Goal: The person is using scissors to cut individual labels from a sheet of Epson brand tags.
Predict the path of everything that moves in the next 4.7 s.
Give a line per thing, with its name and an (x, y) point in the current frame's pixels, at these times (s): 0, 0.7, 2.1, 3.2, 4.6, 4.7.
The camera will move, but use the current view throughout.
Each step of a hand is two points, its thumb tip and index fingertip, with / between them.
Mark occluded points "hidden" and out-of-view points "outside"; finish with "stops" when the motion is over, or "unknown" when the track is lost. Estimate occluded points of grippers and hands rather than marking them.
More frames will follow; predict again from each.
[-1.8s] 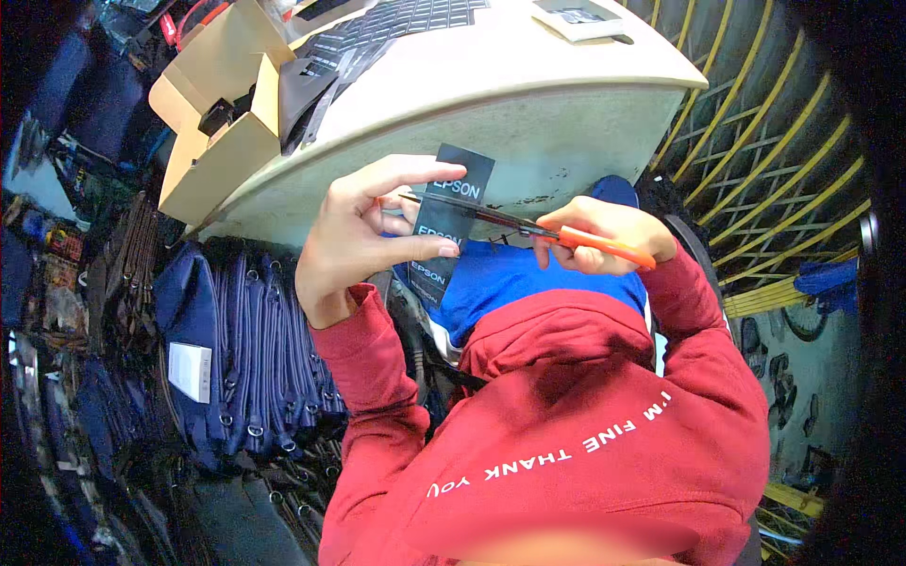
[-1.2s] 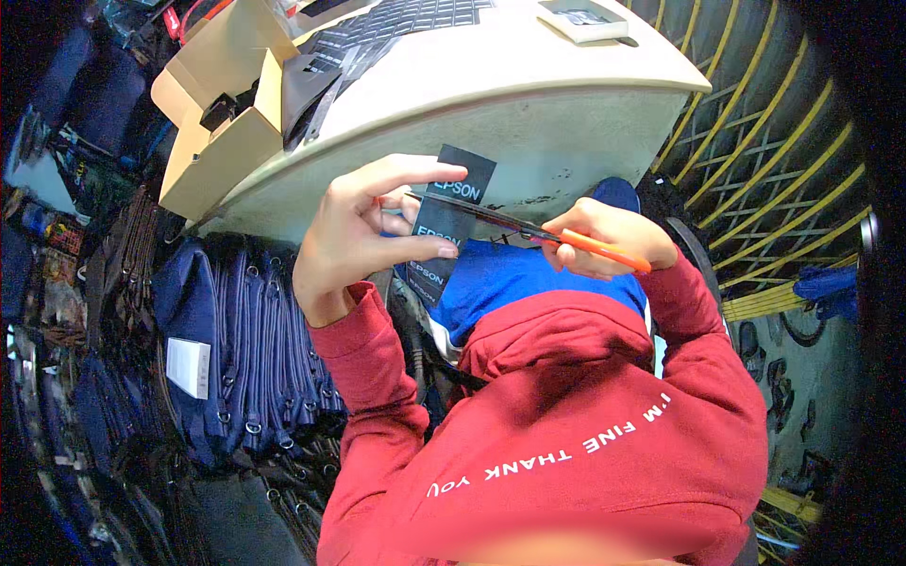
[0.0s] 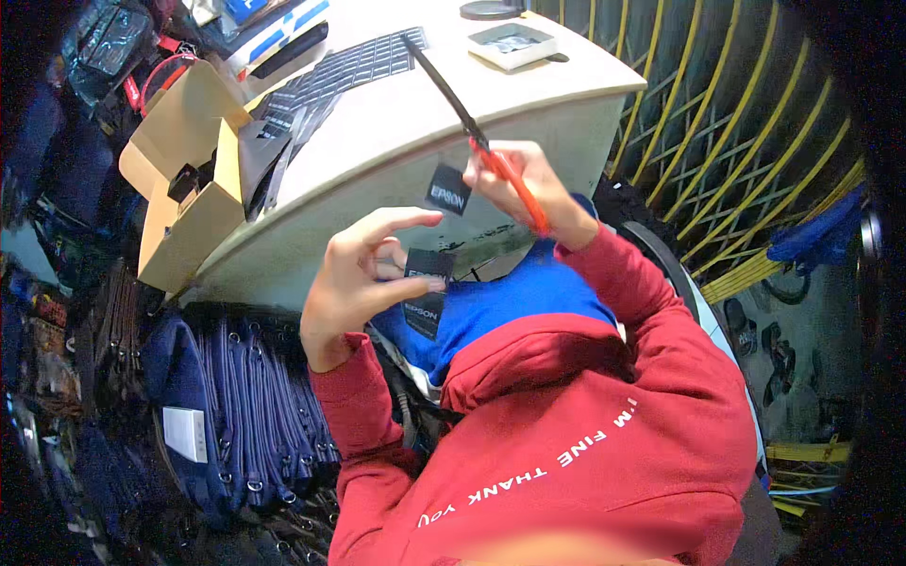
orange-handled scissors: (477, 139) (498, 51) (445, 261) (454, 284) (464, 227) (458, 210)
short black Epson label strip: (425, 293) (409, 282) (317, 277) (363, 296) (345, 305) (363, 305)
single black Epson label: hidden hidden hidden hidden (346, 229) (372, 230)
left hand: (433, 291)/(435, 217) (413, 264)/(403, 195) (332, 287)/(296, 223) (371, 313)/(366, 244) (353, 294)/(339, 228) (373, 296)/(364, 229)
right hand: (472, 174)/(474, 179) (494, 68)/(495, 72) (461, 309)/(451, 277) (473, 309)/(480, 311) (470, 275)/(486, 267) (457, 257)/(466, 255)

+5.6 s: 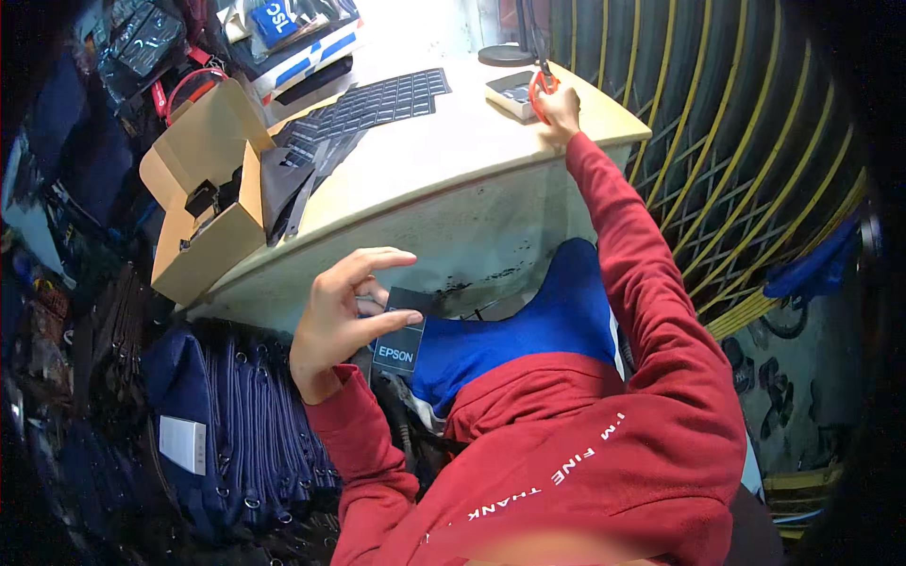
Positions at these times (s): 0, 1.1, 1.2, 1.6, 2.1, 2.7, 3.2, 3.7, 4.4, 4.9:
orange-handled scissors: (545, 74) (474, 201) (477, 210) (467, 291) (467, 313) (469, 314) (467, 314) (471, 314) (467, 222) (529, 84)
short black Epson label strip: (401, 331) (405, 259) (390, 252) (346, 269) (393, 302) (394, 303) (391, 304) (384, 324) (425, 260) hidden
left hand: (415, 321)/(411, 261) (414, 280)/(403, 237) (402, 280)/(388, 232) (363, 298)/(339, 241) (393, 334)/(395, 276) (391, 337)/(395, 277) (392, 338)/(394, 276) (386, 334)/(385, 273) (434, 277)/(421, 229) (431, 278)/(413, 218)
right hand: (532, 86)/(541, 95) (467, 243)/(455, 238) (481, 259)/(463, 253) (486, 326)/(473, 314) (491, 336)/(487, 337) (484, 337)/(495, 337) (474, 332)/(506, 331) (477, 334)/(512, 329) (443, 270)/(448, 260) (521, 98)/(523, 98)

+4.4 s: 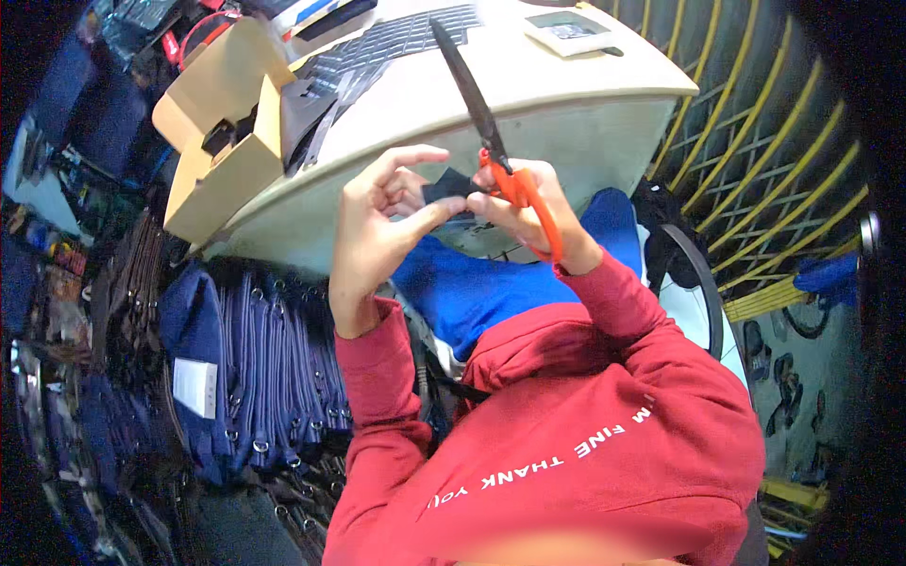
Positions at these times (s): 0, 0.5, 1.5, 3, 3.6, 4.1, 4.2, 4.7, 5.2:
orange-handled scissors: (495, 153) (565, 21) (529, 60) (526, 59) (528, 56) (611, 123) (609, 152) (595, 219) (590, 226)
black Epson label sheet: hidden hidden (405, 30) (437, 36) (446, 58) (462, 84) (462, 84) (483, 85) (494, 91)
left hand: (457, 211)/(444, 158) (454, 212)/(435, 147) (463, 90)/(456, 74) (421, 66)/(431, 56) (439, 110)/(440, 101) (534, 162)/(522, 155) (525, 156)/(519, 160) (537, 123)/(547, 134) (540, 128)/(543, 134)
right hand: (468, 204)/(474, 193) (557, 34)/(558, 36) (536, 75)/(547, 65) (533, 73)/(549, 75) (535, 70)/(545, 65) (587, 128)/(596, 137) (588, 159)/(596, 165) (586, 238)/(596, 235) (581, 245)/(580, 242)

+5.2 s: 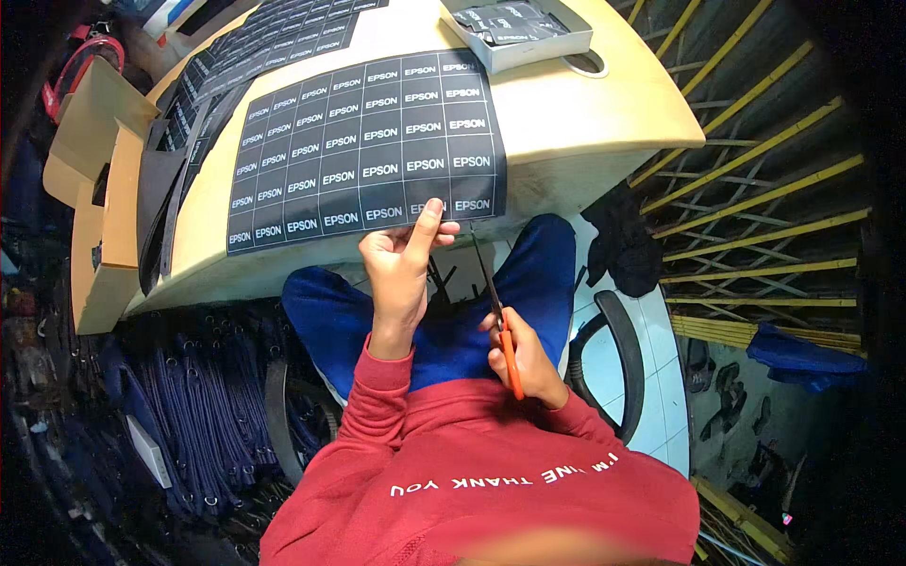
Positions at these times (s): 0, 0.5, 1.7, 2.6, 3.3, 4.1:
orange-handled scissors: (500, 314) (486, 290) (479, 277) (478, 282) (469, 276) (468, 258)
black Epson label sheet: (365, 150) (371, 158) (374, 167) (372, 166) (363, 170) (369, 175)
left hand: (435, 205)/(441, 209) (447, 220)/(449, 215) (459, 226)/(462, 223) (455, 225)/(457, 222) (443, 217)/(440, 218) (451, 229)/(444, 223)
right hand: (481, 349)/(487, 327) (482, 328)/(469, 319) (476, 301)/(460, 315) (467, 301)/(477, 328) (468, 311)/(459, 312) (462, 281)/(459, 310)

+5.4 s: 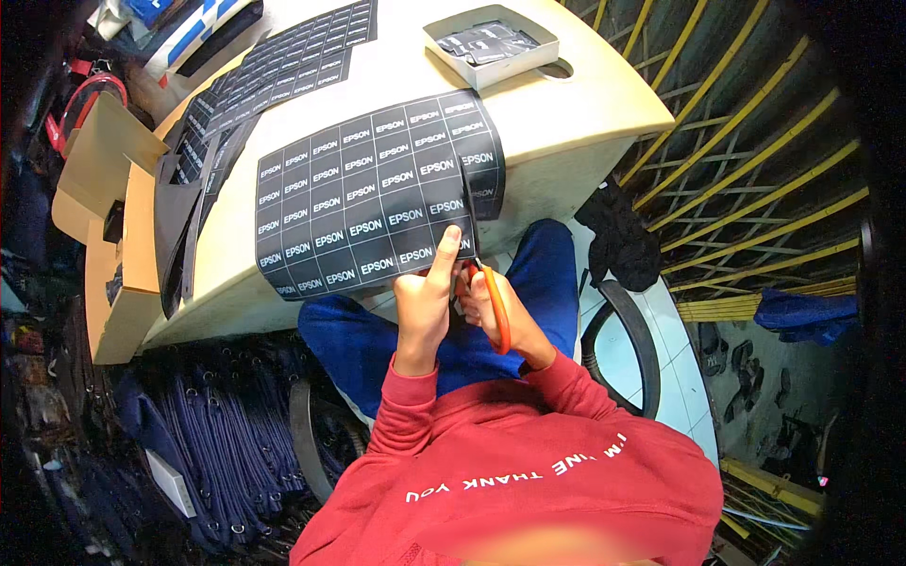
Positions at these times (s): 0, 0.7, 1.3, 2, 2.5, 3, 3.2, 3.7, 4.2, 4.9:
orange-handled scissors: (476, 255) (479, 248) (479, 247) (481, 241) (482, 235) (482, 234) (482, 233) (482, 224) (483, 219) (479, 213)
black Epson label sheet: (377, 194) (380, 194) (380, 194) (381, 196) (385, 201) (383, 200) (383, 200) (384, 206) stops
left hand: (450, 234)/(451, 239) (455, 237)/(457, 251) (457, 240)/(459, 249) (441, 245)/(418, 219) (442, 252)/(429, 238) (442, 254)/(428, 237) (442, 253)/(426, 237) (440, 265)/(416, 242) (445, 275)/(417, 245) (439, 272)/(429, 260)
right hand: (469, 275)/(463, 295) (475, 260)/(457, 292) (477, 258)/(459, 295) (477, 260)/(468, 286) (481, 249)/(473, 288) (480, 248)/(478, 294) (480, 247)/(480, 295) (476, 240)/(472, 272) (479, 228)/(473, 268) (478, 226)/(478, 275)

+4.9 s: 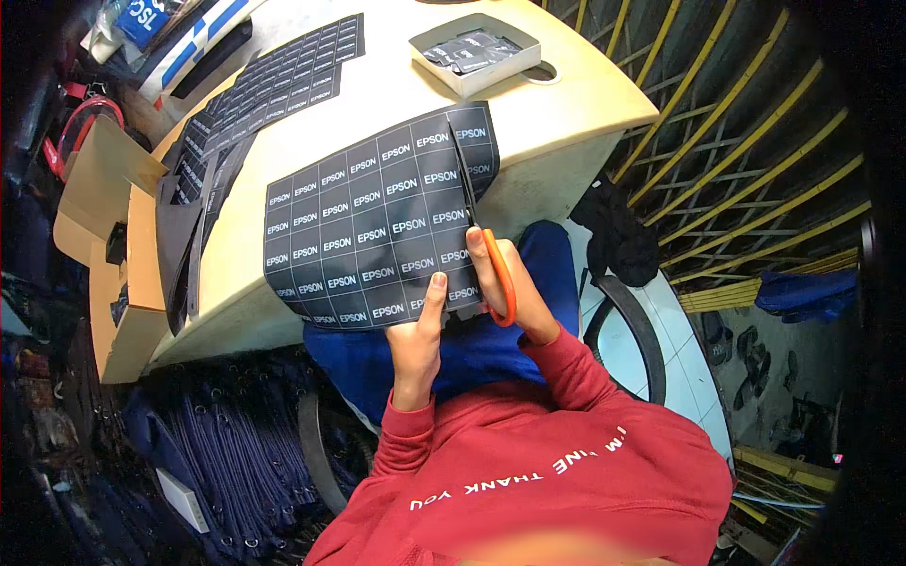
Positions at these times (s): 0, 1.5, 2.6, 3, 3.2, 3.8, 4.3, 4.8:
orange-handled scissors: (474, 218) (470, 224) (468, 234) (469, 234) (481, 239) (489, 254) (373, 243) (297, 166)
black Epson label sheet: (379, 219) (384, 221) (384, 238) (386, 237) (373, 223) (321, 188) (321, 188) (290, 169)
long black Epson label strip: hidden hidden hidden (482, 179) (458, 160) (279, 97) (146, 224) (246, 412)
left hand: (439, 277)/(428, 266) (421, 182)/(469, 137) (418, 210)/(462, 152) (417, 208)/(457, 151) (390, 164)/(427, 111) (265, 81)/(251, 74) (137, 228)/(124, 217) (237, 391)/(201, 384)
right hand: (473, 230)/(477, 278) (469, 236)/(477, 263) (463, 246)/(474, 274) (464, 248)/(478, 274) (481, 254)/(485, 280) (491, 272)/(483, 300) (368, 286)/(385, 247) (298, 195)/(328, 181)

